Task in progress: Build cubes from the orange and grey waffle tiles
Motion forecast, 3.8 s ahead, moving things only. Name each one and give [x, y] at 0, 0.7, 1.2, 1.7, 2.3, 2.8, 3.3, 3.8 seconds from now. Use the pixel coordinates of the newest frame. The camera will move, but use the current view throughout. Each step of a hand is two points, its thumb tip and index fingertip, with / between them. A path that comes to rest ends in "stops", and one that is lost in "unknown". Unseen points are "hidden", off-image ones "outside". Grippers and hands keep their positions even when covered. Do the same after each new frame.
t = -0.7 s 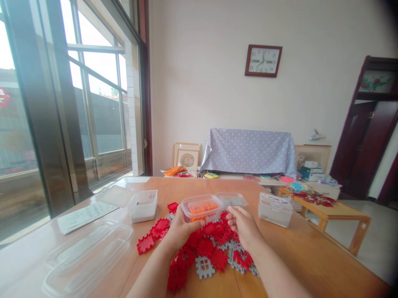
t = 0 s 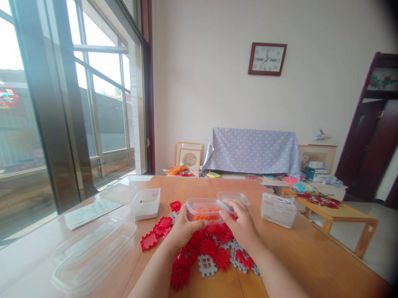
clear plastic container: [206, 212] [207, 220] [203, 215] [202, 217] [201, 216] [203, 215] [199, 211] [199, 215]
orange waffle tiles: [206, 214] [209, 223] [205, 217] [204, 218] [203, 217] [205, 217] [201, 213] [202, 219]
left hand: [207, 222]/[200, 205] [206, 226]/[204, 210] [199, 216]/[200, 206] [196, 213]/[198, 205] [194, 211]/[196, 205] [193, 210]/[197, 205] [190, 203]/[193, 201] [199, 208]/[196, 202]
right hand: [224, 213]/[224, 203] [219, 220]/[214, 218] [226, 215]/[219, 211] [225, 215]/[218, 216] [226, 218]/[218, 216] [226, 214]/[222, 217] [221, 215]/[217, 216] [221, 225]/[210, 217]

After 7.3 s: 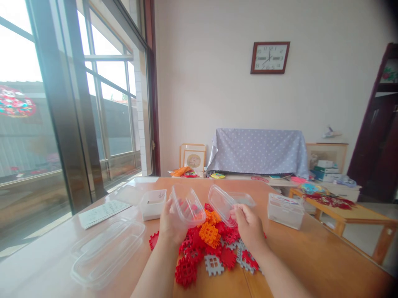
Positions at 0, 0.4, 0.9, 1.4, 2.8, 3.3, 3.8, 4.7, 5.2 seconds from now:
clear plastic container: [188, 208] [189, 206] [182, 205] [186, 205] [194, 192] stops
clear plastic lid: [223, 204] [219, 199] [214, 207] [200, 215] [183, 191] [183, 191] [183, 191] hidden hidden
left hand: [174, 200]/[181, 199] [175, 204]/[182, 204] [171, 202]/[178, 202] [174, 202]/[179, 202] [169, 206]/[173, 208] [167, 207]/[172, 209] [170, 207]/[172, 207] [197, 223]/[194, 212] [192, 210]/[184, 209]
right hand: [237, 208]/[233, 211] [235, 210]/[230, 206] [227, 218]/[221, 208] [217, 222]/[213, 212] [211, 196]/[212, 196] unknown

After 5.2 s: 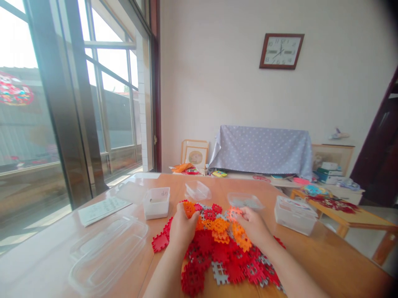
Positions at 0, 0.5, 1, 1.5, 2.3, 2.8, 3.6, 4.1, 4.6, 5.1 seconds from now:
orange waffle tiles: [218, 226] [225, 229] [246, 242] stops
clear plastic container: [245, 204] [245, 204] [245, 204] [245, 204] [245, 204] [244, 204] [245, 209] [221, 214] [220, 218] [223, 218]
clear plastic lid: [245, 199] [245, 199] [245, 199] [245, 199] [245, 199] [244, 199] [245, 202] [221, 206] [220, 209] [223, 209]
grey waffle tiles: [245, 204] [245, 204] [245, 204] [245, 204] [245, 204] [244, 207] [244, 210] [223, 216] [223, 220] [225, 219]
left hand: [198, 212]/[190, 210] [199, 207]/[186, 206] [202, 211]/[189, 204] [199, 209]/[190, 202] [209, 218]/[208, 217] [209, 219]/[208, 218] [210, 217]/[208, 215] [211, 210]/[191, 198] [210, 210]/[199, 196] [211, 210]/[205, 197]
right hand: [236, 216]/[236, 216] [244, 213]/[245, 211] [243, 215]/[241, 213] [254, 212]/[254, 203] [266, 210]/[265, 203] [260, 215]/[257, 208] [262, 207]/[256, 204] [247, 209]/[241, 205] [246, 213]/[237, 208] [247, 209]/[239, 210]

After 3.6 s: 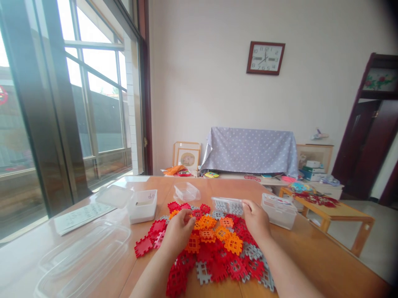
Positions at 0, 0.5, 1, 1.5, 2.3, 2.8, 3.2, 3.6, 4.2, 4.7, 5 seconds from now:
clear plastic container: [229, 208] [203, 213] [201, 217] [202, 216] [208, 218] [209, 221] [210, 218] [205, 212] [190, 201] [182, 197] [178, 195]
clear plastic lid: [229, 200] [203, 205] [201, 208] [202, 207] [208, 204] [209, 205] [223, 187] [223, 192] [226, 197] [228, 197] [215, 203]
grey waffle tiles: [229, 209] [205, 215] [204, 219] [206, 218] [210, 218] [211, 220] [210, 216] [205, 210] [204, 218] [202, 225] [202, 225]
left hand: [195, 218]/[194, 216] [194, 210]/[176, 200] [192, 210]/[184, 197] [193, 210]/[189, 198] [200, 220]/[196, 200] [197, 217]/[198, 205] [196, 214]/[199, 205] [197, 213]/[196, 207] [194, 214]/[181, 203] unknown
right hand: [246, 205]/[242, 203] [229, 207]/[225, 204] [227, 210]/[220, 207] [228, 207]/[221, 208] [234, 201]/[230, 201] [235, 201]/[230, 201] [242, 199]/[239, 198] [243, 200]/[241, 201] [241, 202]/[239, 204] [241, 202]/[239, 203] [230, 211]/[228, 211]

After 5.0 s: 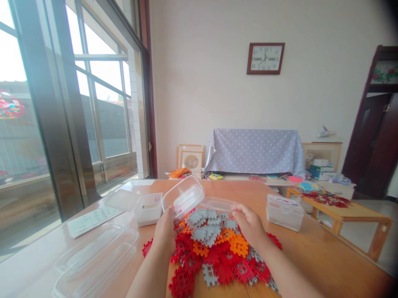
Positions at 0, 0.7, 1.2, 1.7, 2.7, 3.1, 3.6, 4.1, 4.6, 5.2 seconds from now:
clear plastic container: [183, 198] [198, 204] [202, 209] [231, 200] stops
clear plastic lid: [219, 204] [215, 211] [205, 218] [230, 210] [232, 207] stops
grey waffle tiles: [206, 225] [206, 225] [206, 225] [206, 225] [206, 225] [210, 220] [205, 230] [196, 228] [194, 222] [197, 222]
left hand: [173, 208]/[176, 209] [188, 210]/[189, 210] [194, 213]/[189, 208] [191, 204]/[192, 207] [187, 207]/[186, 211] [211, 227]/[200, 212] [204, 253]/[202, 228] [195, 241]/[197, 227] [195, 223]/[190, 223] [186, 211]/[178, 213]
right hand: [234, 213]/[232, 212] [226, 219]/[223, 216] [226, 210]/[227, 202] [239, 205]/[242, 200] unknown

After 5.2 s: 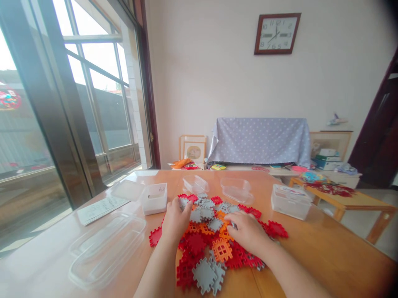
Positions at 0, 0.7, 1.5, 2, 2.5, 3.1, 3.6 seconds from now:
orange waffle tiles: [222, 237] [222, 237] [222, 237] [223, 226] [217, 242] stops
grey waffle tiles: [203, 212] [213, 211] [209, 208] [213, 213] [213, 213] [215, 215] [211, 223]
left hand: [191, 201]/[183, 202] [217, 235]/[208, 210] [198, 209]/[195, 201] [188, 198]/[187, 200] unknown
right hand: [231, 226]/[224, 222] [224, 230]/[219, 212] [237, 216]/[234, 214] [233, 212]/[227, 205] [236, 210]/[231, 204] [233, 219]/[232, 206] [236, 266]/[223, 220]

